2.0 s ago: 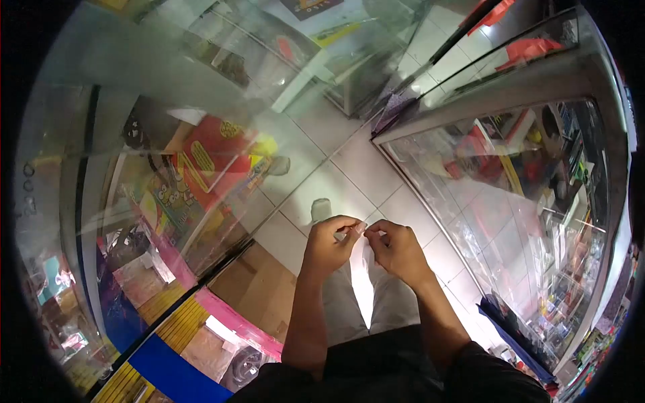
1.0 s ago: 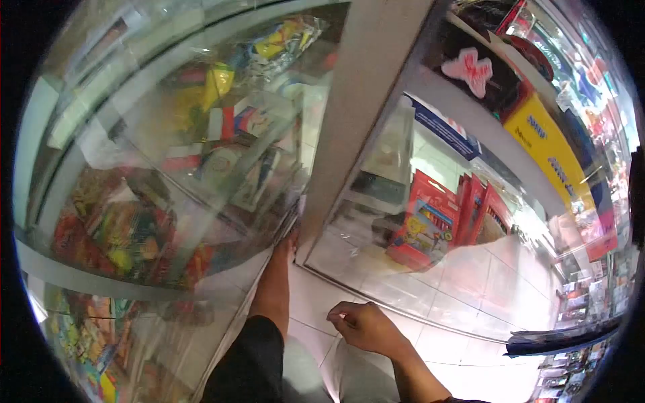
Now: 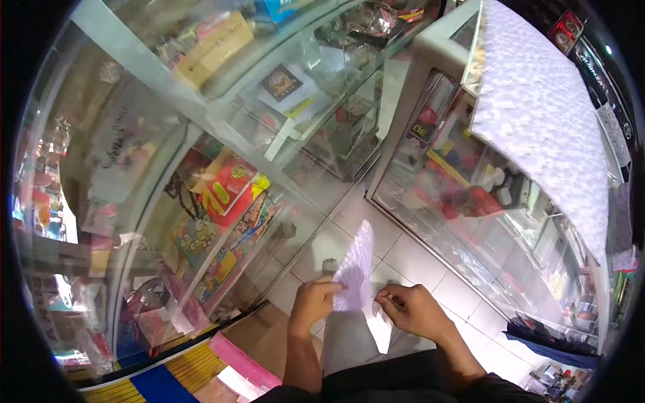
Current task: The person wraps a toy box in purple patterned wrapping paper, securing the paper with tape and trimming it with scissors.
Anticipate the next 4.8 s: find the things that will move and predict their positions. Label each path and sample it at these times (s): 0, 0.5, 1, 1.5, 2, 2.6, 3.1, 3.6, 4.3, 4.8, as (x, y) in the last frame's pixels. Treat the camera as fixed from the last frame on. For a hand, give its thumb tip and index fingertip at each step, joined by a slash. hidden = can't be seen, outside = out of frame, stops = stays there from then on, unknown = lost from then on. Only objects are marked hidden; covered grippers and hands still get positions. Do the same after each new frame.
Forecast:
purple floral wrapping paper sheet: (355, 270) hidden hidden (615, 121) (542, 100) hidden hidden hidden hidden hidden
left hand: (330, 289)/(342, 281) outside (607, 93)/(568, 30) (557, 174)/(528, 103) (541, 250)/(531, 157) (339, 252)/(328, 228) (342, 247)/(330, 225) (351, 231)/(351, 220) (358, 206)/(361, 197) (353, 211)/(362, 192)
right hand: (381, 301)/(380, 299) (522, 370)/(514, 368) outside unknown

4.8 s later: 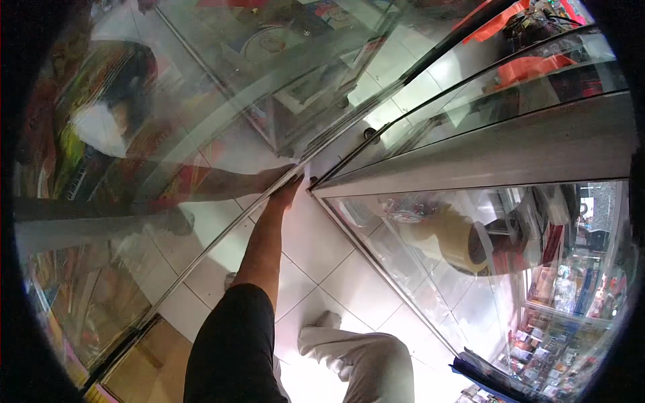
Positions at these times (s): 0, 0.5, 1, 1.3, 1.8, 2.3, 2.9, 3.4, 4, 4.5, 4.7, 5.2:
purple floral wrapping paper sheet with white back: (304, 173) (304, 173) (304, 183) (290, 212) (289, 223) (291, 217) (297, 218) (313, 260) (323, 356) hidden hidden hidden
left hand: (285, 204)/(304, 176) (300, 192)/(306, 173) (289, 197)/(292, 187) (289, 229)/(288, 226) (293, 265)/(294, 254) (287, 246)/(287, 236) (284, 222)/(278, 231) (311, 261)/(304, 266) (315, 321)/(313, 326) unknown

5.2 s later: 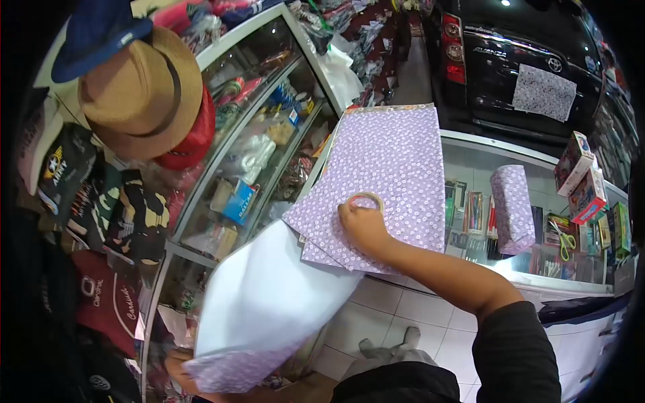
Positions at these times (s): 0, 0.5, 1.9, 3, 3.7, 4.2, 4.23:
purple floral wrapping paper sheet: (331, 222) (331, 224) (349, 240) (342, 226) stops
purple floral wrapping paper sheet with white back: (264, 307) (214, 291) (343, 148) (378, 162) (379, 160) (378, 168) (378, 168)
roll of clear tape: (365, 205) (363, 204) (366, 198) (593, 155) (579, 113) (563, 79) (555, 69)
small cream and pink toy box: (572, 163) (572, 163) (572, 163) (571, 163) (562, 163) (545, 114) (535, 105)
left hand: (235, 353)/(228, 340) (205, 337)/(173, 300) (328, 216)/(339, 193) (387, 245)/(392, 229) (388, 239)/(391, 230) (387, 245)/(388, 232) (388, 245)/(389, 232)
right hand: (348, 221)/(347, 214) (344, 221)/(345, 216) (350, 216)/(354, 213) (579, 144)/(593, 146) (567, 140)/(577, 128) (548, 89)/(556, 58) (538, 83)/(546, 50)

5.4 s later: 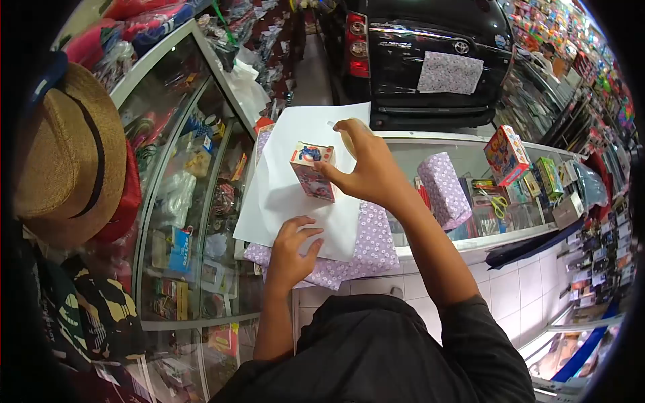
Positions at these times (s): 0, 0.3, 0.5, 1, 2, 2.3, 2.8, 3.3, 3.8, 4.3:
roll of clear tape: (350, 143) (401, 187) (402, 220) (420, 269) hidden hidden hidden (502, 229) (513, 228) (509, 228)
left hand: (321, 243)/(321, 233) (315, 230)/(314, 222) (318, 231)/(319, 227) (408, 260)/(407, 255) (456, 217)/(455, 205) (454, 217)/(455, 205) (469, 207)/(469, 188) (490, 235)/(488, 231) (506, 240)/(504, 238) (504, 238)/(502, 235)
right hand: (322, 163)/(339, 129) (381, 182)/(386, 167) (408, 212)/(394, 217) (415, 264)/(409, 266) (488, 214)/(488, 218) (484, 210)/(485, 212) (491, 207)/(490, 209) (501, 233)/(495, 230) (515, 243)/(501, 230) (510, 244)/(498, 226)

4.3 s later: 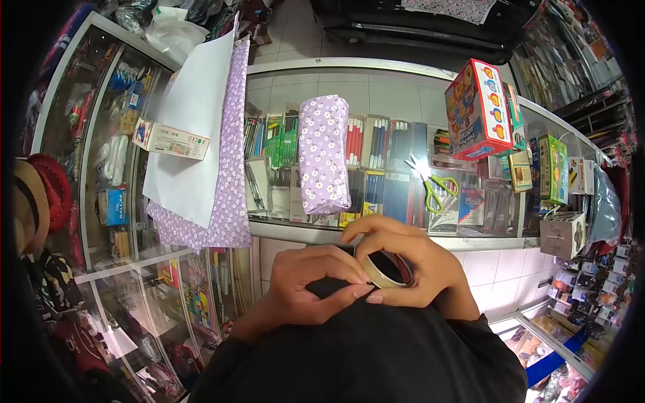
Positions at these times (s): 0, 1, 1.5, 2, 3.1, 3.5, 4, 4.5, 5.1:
roll of clear tape: (386, 269) (378, 257) (366, 247) (355, 257) (379, 254) (372, 247) (397, 227) hidden hidden
left hand: (364, 285)/(359, 280) (359, 262)/(355, 256) (352, 245)/(350, 242) (357, 272)/(350, 262) (343, 273)/(327, 235) (346, 237)/(342, 233) (315, 208)/(316, 210) (314, 208)/(314, 211) (315, 202)/(310, 205)
right hand: (372, 299)/(359, 262) (368, 272)/(354, 229) (374, 254)/(359, 237) (390, 249)/(362, 223) (354, 264)/(347, 252) (364, 249)/(361, 236) (361, 232)/(364, 216) (349, 213)/(358, 208) (345, 208)/(357, 206)

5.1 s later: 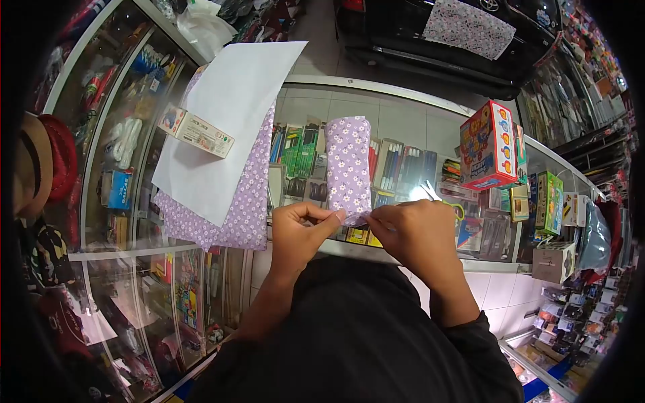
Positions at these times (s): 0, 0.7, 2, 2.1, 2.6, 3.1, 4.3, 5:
roll of clear tape: hidden (404, 200) (397, 195) (398, 196) (397, 206) (404, 198) (404, 202) (403, 234)
left hand: (340, 213)/(335, 216) (341, 216)/(337, 200) (346, 211)/(322, 156) (350, 211)/(322, 152) (348, 211)/(325, 152) (344, 211)/(326, 154) (348, 212)/(337, 215) (341, 235)/(354, 231)
right hand: (371, 221)/(382, 221) (374, 220)/(366, 212) (375, 235)/(357, 210) (378, 233)/(358, 210) (378, 231)/(361, 212) (386, 236)/(365, 216) (387, 234)/(365, 216) (387, 243)/(383, 219)

